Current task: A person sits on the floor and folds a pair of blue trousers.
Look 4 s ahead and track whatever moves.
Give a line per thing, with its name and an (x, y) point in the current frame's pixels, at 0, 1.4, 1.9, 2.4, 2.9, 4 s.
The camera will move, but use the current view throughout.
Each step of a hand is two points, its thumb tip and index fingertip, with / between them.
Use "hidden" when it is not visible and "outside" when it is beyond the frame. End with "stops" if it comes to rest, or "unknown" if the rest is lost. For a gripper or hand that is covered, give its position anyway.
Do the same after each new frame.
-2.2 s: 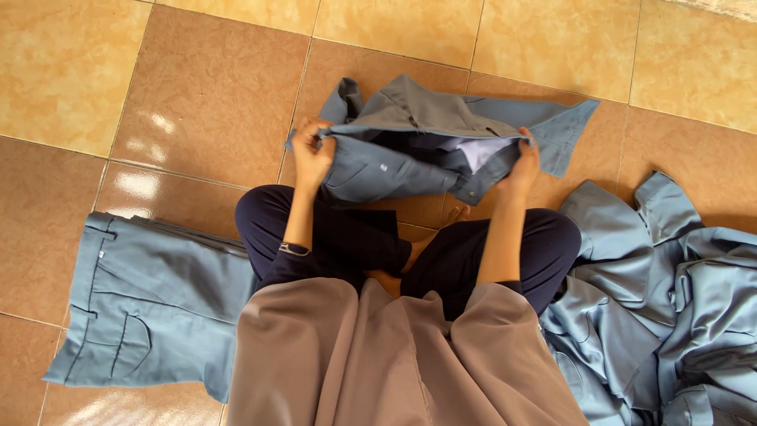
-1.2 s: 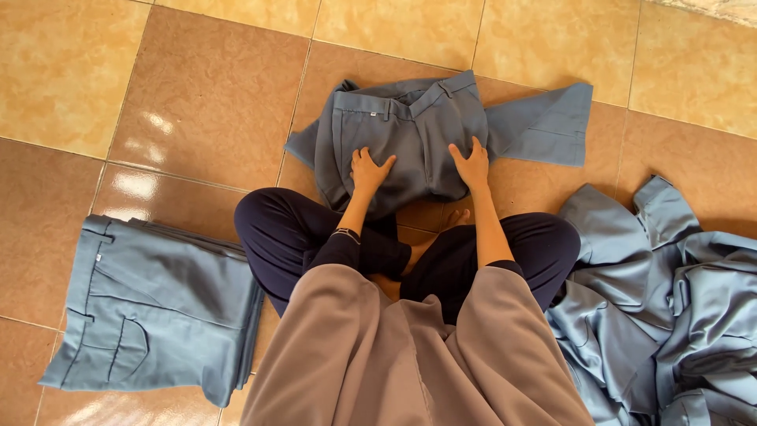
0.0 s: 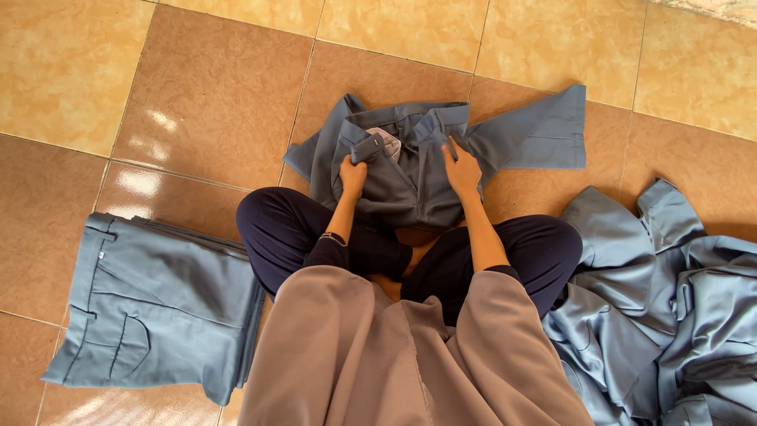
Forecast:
blue trousers: (416, 160) (422, 152) (412, 146) (413, 141) (414, 139) (447, 116)
left hand: (363, 163)/(361, 159) (353, 130)/(367, 144) (404, 112)/(404, 139) (397, 91)/(395, 120) (417, 76)/(422, 92) (382, 79)/(391, 88)
right hand: (443, 146)/(449, 138) (501, 120)/(488, 127) (397, 141)/(402, 114) (425, 158)/(421, 143) (372, 189)/(383, 175) (557, 113)/(581, 90)

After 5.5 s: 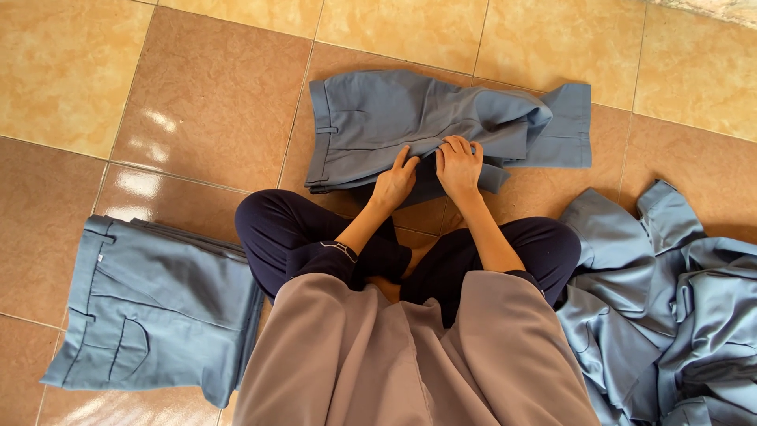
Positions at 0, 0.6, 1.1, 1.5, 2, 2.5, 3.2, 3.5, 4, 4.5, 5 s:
blue trousers: (432, 128) (430, 129) (411, 124) (401, 124) (413, 124) (417, 129) (428, 71) (427, 22) (387, 132) (370, 124) (312, 114)
left hand: (411, 171)/(416, 159) (395, 120)/(394, 120) (356, 69)/(355, 67) (336, 72)/(335, 70) (318, 85)/(305, 93) (315, 86)/(316, 77) (330, 20)/(311, 18) (302, 13)/outside (307, 168)/(301, 137) (341, 169)/(338, 145) (372, 186)/(369, 149)
right hand: (437, 146)/(440, 147) (440, 145)/(446, 142) (427, 177)/(437, 162) (439, 165)/(444, 163) (534, 119)/(535, 111) (514, 154)/(515, 153) (624, 83)/(626, 80) (613, 104)/(627, 91) (474, 183)/(470, 179) (472, 196)/(476, 162) (480, 200)/(483, 170)

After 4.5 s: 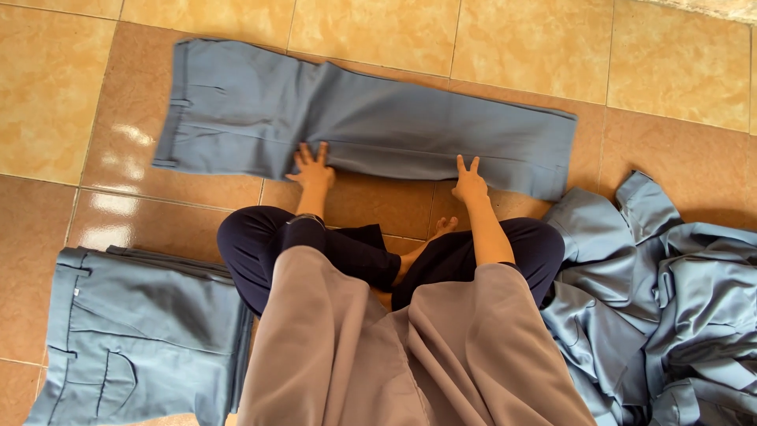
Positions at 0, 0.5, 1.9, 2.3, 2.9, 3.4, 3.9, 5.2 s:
blue trousers: (355, 121) (295, 112) (288, 109) (287, 110) (287, 113) (285, 116) (315, 118) (307, 119)
left hand: (327, 167)/(323, 143) (359, 184)/(355, 147) (331, 172)/(334, 170) (331, 172)/(332, 170) (330, 174)/(331, 172) (332, 177)/(331, 167) (348, 178)/(351, 174) (415, 147)/(411, 155)
right hand: (458, 191)/(462, 157) (467, 195)/(469, 165) (494, 123)/(497, 117) (487, 157)/(507, 157) (494, 167)/(495, 168) (498, 169)/(498, 178) (549, 162)/(553, 177) (411, 164)/(415, 161)

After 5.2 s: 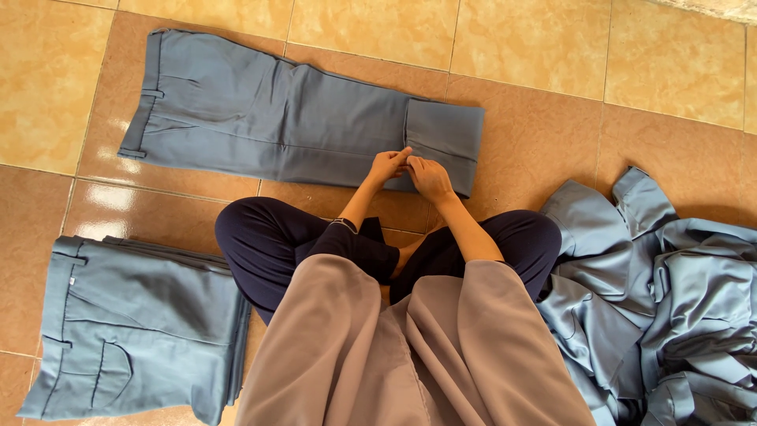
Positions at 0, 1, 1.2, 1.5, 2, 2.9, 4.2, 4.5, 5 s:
blue trousers: (302, 121) (277, 120) (275, 118) (279, 116) (301, 119) (356, 121) (386, 125) (402, 131) (407, 132)
left hand: (410, 148)/(406, 156) (292, 141)/(291, 138) (292, 146)/(271, 141) (307, 161)/(284, 144) (327, 162)/(309, 143) (352, 188)/(344, 157) (334, 173)/(328, 162) (330, 167)/(311, 149) (337, 173)/(311, 156)
right hand: (406, 164)/(410, 162) (425, 150)/(426, 147) (413, 157)/(413, 155) (406, 173)/(412, 165) (434, 158)/(439, 152) (488, 148)/(484, 157) (531, 165)/(541, 168) (531, 178)/(538, 188) (541, 166)/(552, 171)

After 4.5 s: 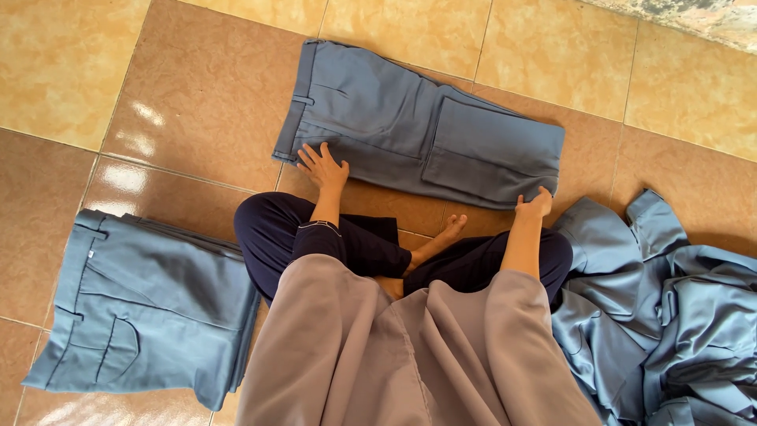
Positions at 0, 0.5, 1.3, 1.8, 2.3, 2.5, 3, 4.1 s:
blue trousers: (416, 130) (422, 133) (377, 128) (370, 127) (345, 127) (340, 127) (387, 132) (387, 135)
left hand: (341, 163)/(323, 143) (348, 169)/(322, 150) (420, 148)/(415, 157) (361, 143)/(356, 140) (301, 135)/(298, 131) (297, 142)/(293, 139) (339, 154)/(336, 151) (354, 168)/(333, 141)
right hand: (543, 186)/(549, 196) (556, 175)/(566, 181) (421, 174)/(418, 155) (437, 164)/(443, 155) (421, 167)/(429, 164) (401, 172)/(413, 169) (450, 172)/(457, 170) (444, 176)/(462, 163)

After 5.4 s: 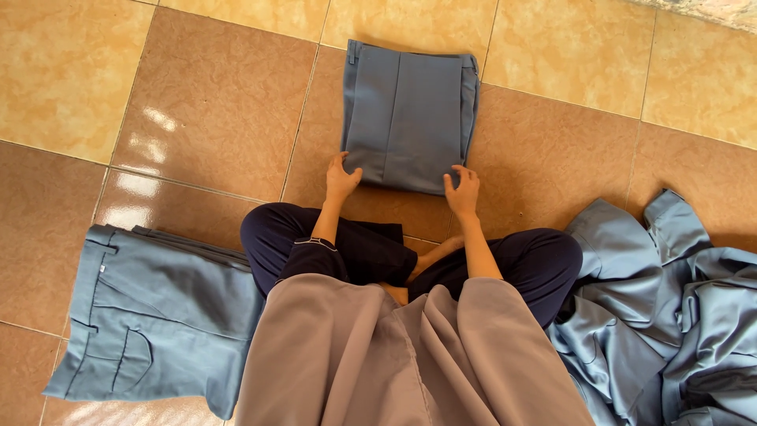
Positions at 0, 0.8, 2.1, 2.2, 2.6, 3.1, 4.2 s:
blue trousers: (408, 118) (406, 119) (404, 145) stops
left hand: (360, 171)/(348, 152) (367, 162)/(358, 154) (361, 153)/(348, 149) (361, 148)/(347, 144) (363, 157)/(348, 154) (363, 201)/(346, 189) (356, 173)/(349, 172)
right hand: (444, 175)/(452, 168) (449, 172)/(450, 167) (446, 167)/(447, 167) (448, 161)/(448, 165) (449, 163)/(452, 165) (443, 196)/(448, 194) (457, 176)/(459, 178)

